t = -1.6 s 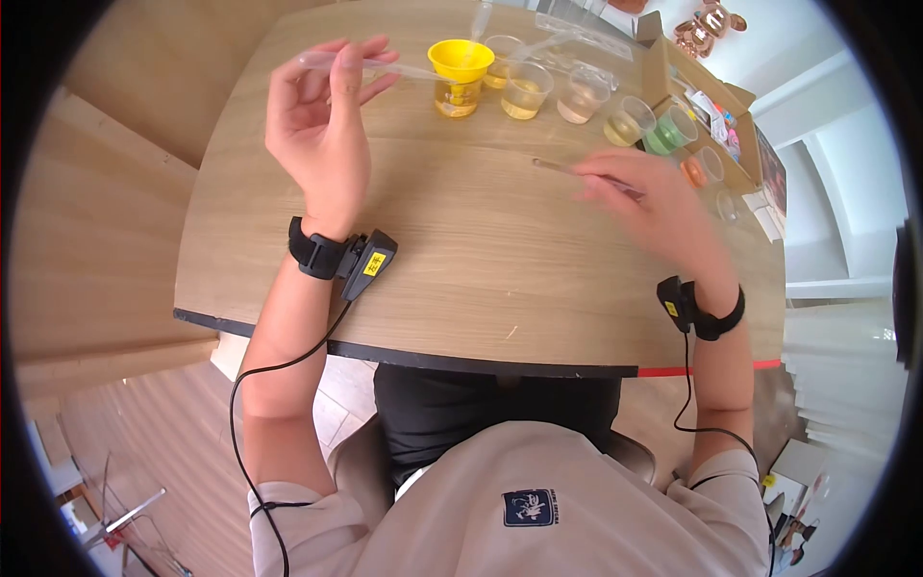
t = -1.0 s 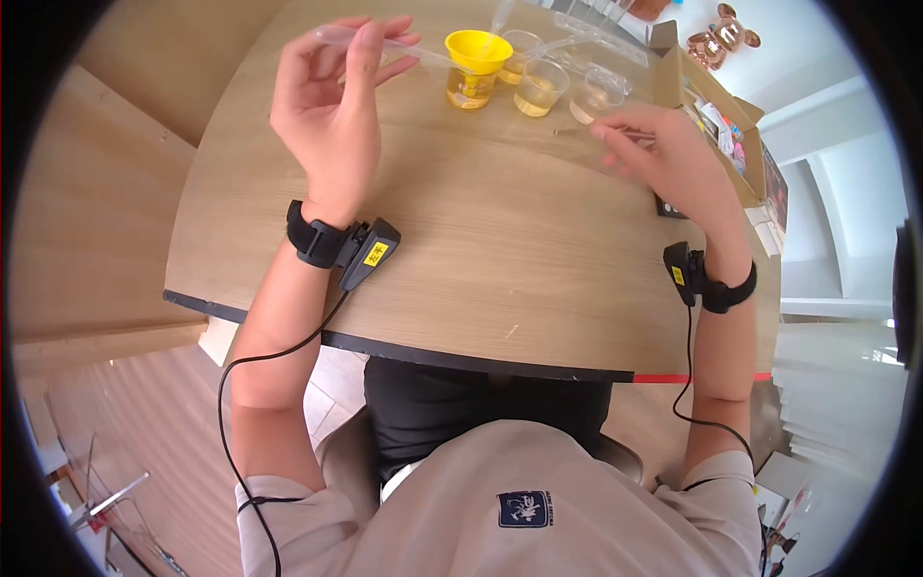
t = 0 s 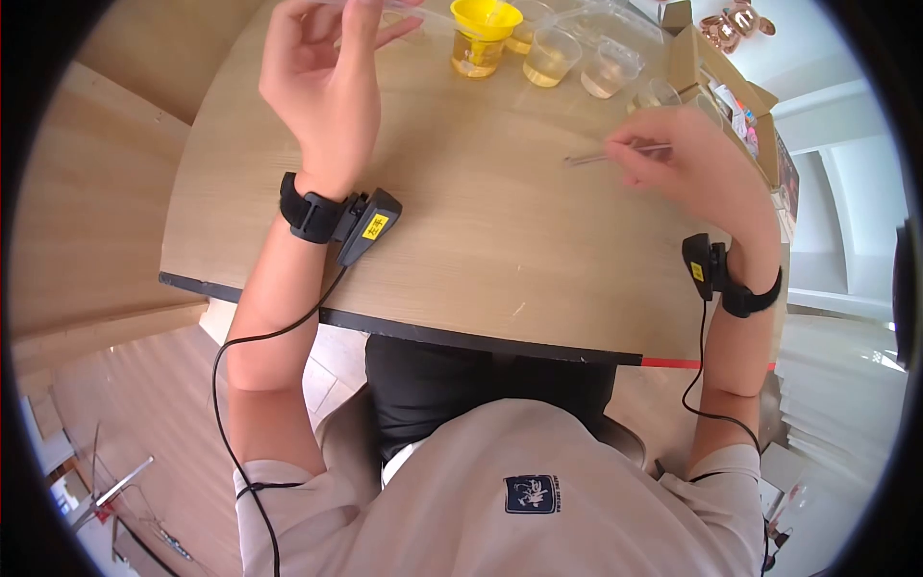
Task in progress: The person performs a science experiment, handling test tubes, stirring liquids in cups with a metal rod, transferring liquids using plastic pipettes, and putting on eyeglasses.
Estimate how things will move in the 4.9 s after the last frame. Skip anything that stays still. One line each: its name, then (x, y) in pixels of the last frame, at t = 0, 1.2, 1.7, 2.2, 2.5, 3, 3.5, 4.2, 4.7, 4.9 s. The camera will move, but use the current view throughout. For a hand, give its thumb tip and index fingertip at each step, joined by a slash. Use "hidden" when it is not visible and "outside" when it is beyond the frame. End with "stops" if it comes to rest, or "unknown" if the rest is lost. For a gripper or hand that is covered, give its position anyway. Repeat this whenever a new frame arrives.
thin metal stirring rod: (617, 154) (616, 116) (601, 120) (607, 138) (616, 162) (617, 110) (607, 138) (612, 106) (609, 115) (603, 161)
right hand: (611, 148)/(615, 149) (610, 125)/(606, 124) (603, 117)/(593, 112) (611, 131)/(611, 127) (615, 151)/(615, 151) (612, 116)/(609, 115) (608, 145)/(606, 147) (614, 108)/(610, 108) (605, 118)/(612, 112) (609, 153)/(604, 154)

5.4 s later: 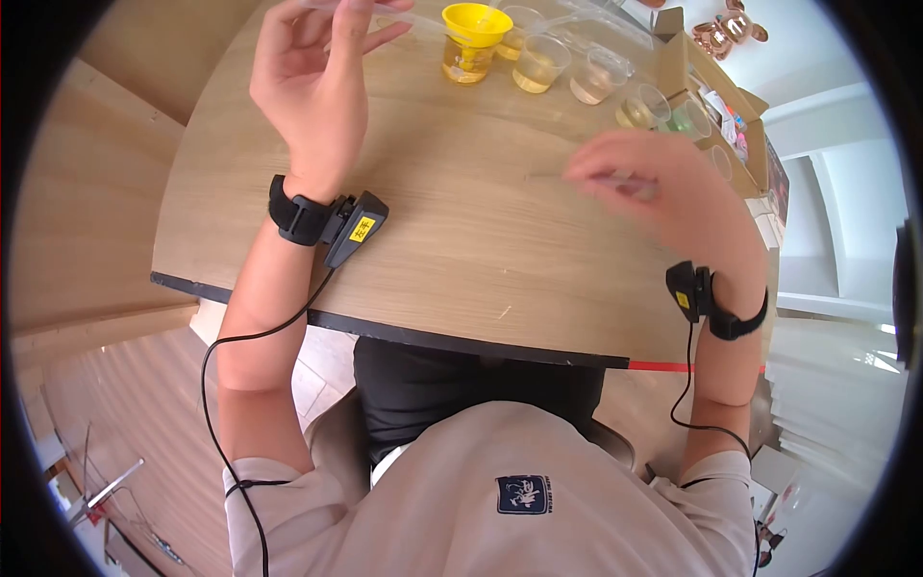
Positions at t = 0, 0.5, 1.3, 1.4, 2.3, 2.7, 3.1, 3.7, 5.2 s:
clear plastic pipette: (381, 10) (411, 23) (404, 19) (415, 24) (403, 33) (406, 27) (403, 23) (394, 14) (389, 14)
thin metal stirring rod: (591, 179) (572, 211) (625, 145) (652, 125) (685, 65) (531, 201) (582, 154) (601, 117) (622, 139)
left hand: outside outside (379, 4)/outside (387, 8)/(385, 3) (371, 12)/(363, 7) (364, 9)/(362, 2) (371, 9)/(361, 5) (373, 9)/(363, 4) outside
right hand: (599, 180)/(590, 168) (575, 209)/(574, 196) (633, 151)/(625, 137) (649, 136)/(640, 124) (692, 64)/(686, 63) (542, 220)/(529, 202) (573, 153)/(564, 138) (594, 124)/(596, 117) (624, 148)/(624, 137)

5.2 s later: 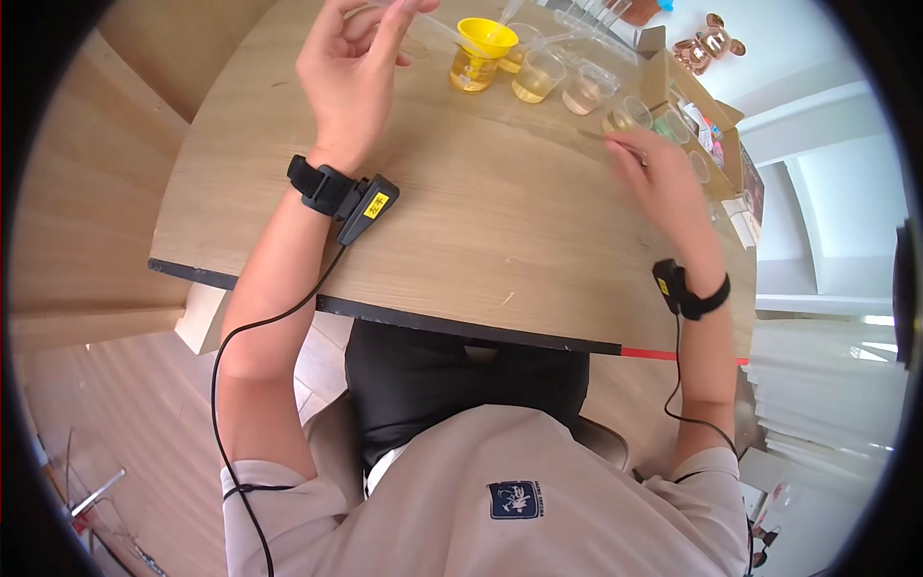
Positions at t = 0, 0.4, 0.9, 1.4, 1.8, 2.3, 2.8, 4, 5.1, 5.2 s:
thin metal stirring rod: (611, 141) (641, 207) (631, 203) (501, 144) (643, 189) (542, 171) (640, 219) (575, 241) (525, 157) (519, 148)
right hand: (613, 149)/(613, 140) (640, 215)/(635, 207) (629, 207)/(625, 199) (508, 161)/(493, 142) (644, 199)/(640, 186) (550, 184)/(536, 166) (640, 230)/(632, 218) (579, 255)/(576, 239) (523, 160)/(529, 158) (513, 149)/(517, 153)

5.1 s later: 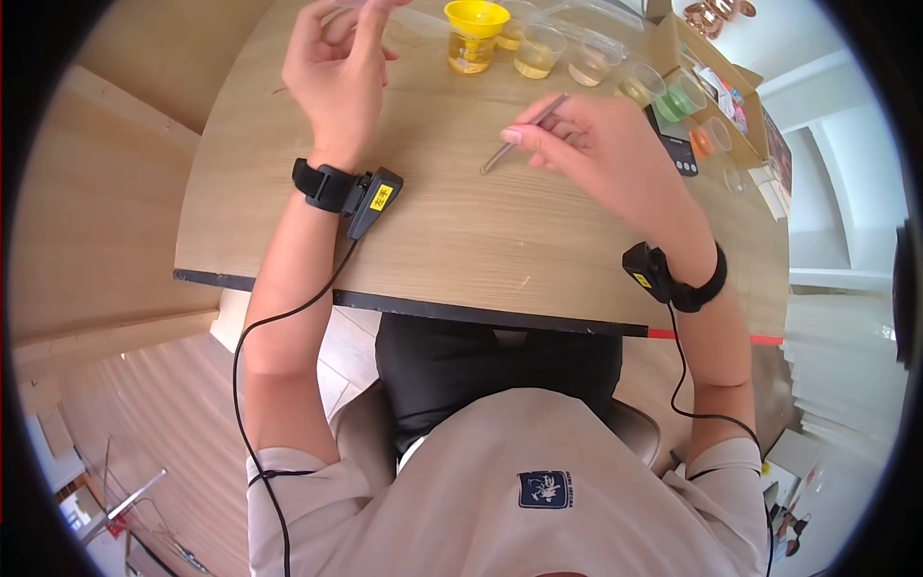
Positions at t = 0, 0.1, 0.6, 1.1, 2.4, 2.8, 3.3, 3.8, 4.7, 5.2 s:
clear plastic pipette: (394, 10) (403, 13) (407, 14) (409, 14) (395, 17) (397, 16) (406, 21) (416, 32) (469, 92) (480, 103)
thin metal stirring rod: (524, 134) (515, 126) (636, 137) (636, 219) (670, 66) (651, 46) (583, 114) (559, 108) (697, 89) (742, 133)
left hand: outside (379, 0)/outside outside outside (378, 3)/(368, 3) (380, 3)/(366, 3) (386, 4)/(377, 9) (396, 12)/(389, 18) (440, 57)/(444, 55) (471, 68)/(458, 73)
right hand: (520, 138)/(529, 135) (507, 127)/(516, 132) (636, 137)/(640, 133) (639, 215)/(642, 211) (677, 64)/(670, 55) (658, 41)/(657, 45) (592, 116)/(589, 107) (570, 112)/(565, 108) (699, 94)/(696, 92) (753, 136)/(757, 143)

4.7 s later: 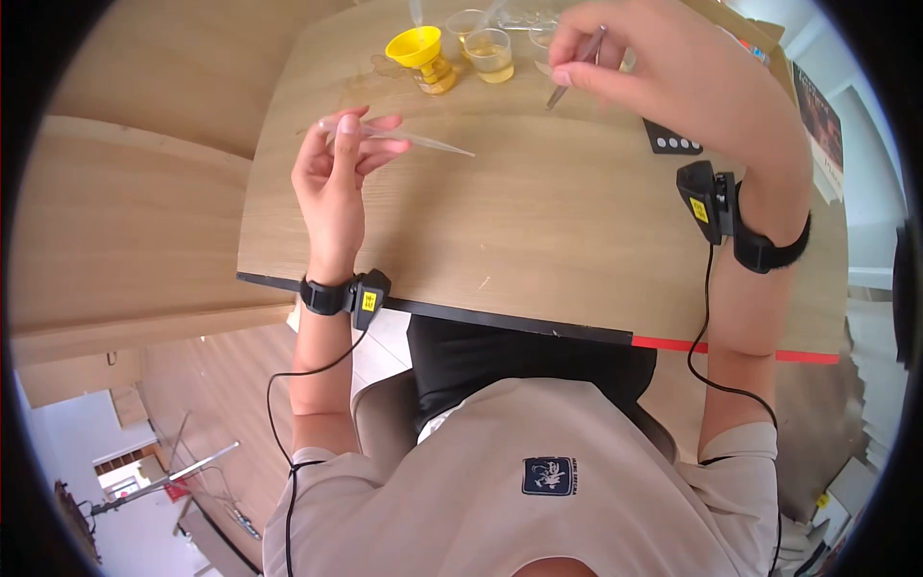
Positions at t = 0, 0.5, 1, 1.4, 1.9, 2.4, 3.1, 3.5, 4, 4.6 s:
clear plastic pipette: (395, 136) (415, 138) (394, 140) (388, 134) (370, 100) (354, 101) stops
thin metal stirring rod: (577, 66) (636, 104) (620, 80) (508, 128) (474, 136) (460, 118) (469, 138) (474, 119) (477, 125) (483, 132)
left hand: (353, 121)/(372, 109) (387, 117)/(395, 115) (374, 120)/(380, 117) (368, 102)/(373, 101) (339, 68)/(352, 66) (314, 74)/(337, 70) stops
right hand: (572, 74)/(586, 69) (654, 101)/(682, 110) (628, 65)/(660, 79) (515, 137)/(524, 129) (478, 147)/(478, 145) (473, 127)/(468, 123) (485, 135)/(475, 130) (487, 124)/(482, 120) (487, 127)/(484, 125) (484, 133)/(488, 130)

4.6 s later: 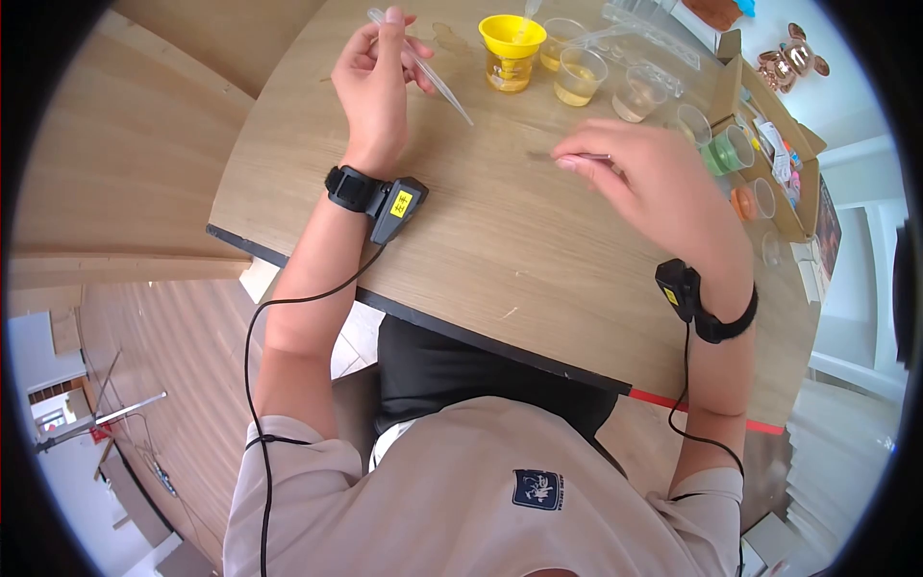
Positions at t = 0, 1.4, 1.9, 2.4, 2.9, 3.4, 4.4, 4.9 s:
clear plastic pipette: (421, 63) (464, 90) (467, 91) (469, 92) (469, 91) (473, 88) (487, 94) (485, 98)
thin metal stirring rod: (571, 157) (552, 175) (559, 163) (577, 149) (577, 152) (706, 76) (595, 153) (588, 163)
left hand: (395, 16)/(412, 23) (456, 40)/(485, 49) unknown
right hand: (575, 160)/(573, 156) (565, 175)/(562, 169) (573, 160)/(568, 153) (583, 159)/(581, 149) (584, 162)/(584, 159) (711, 80)/(702, 74) (601, 150)/(605, 151) (590, 163)/(595, 165)

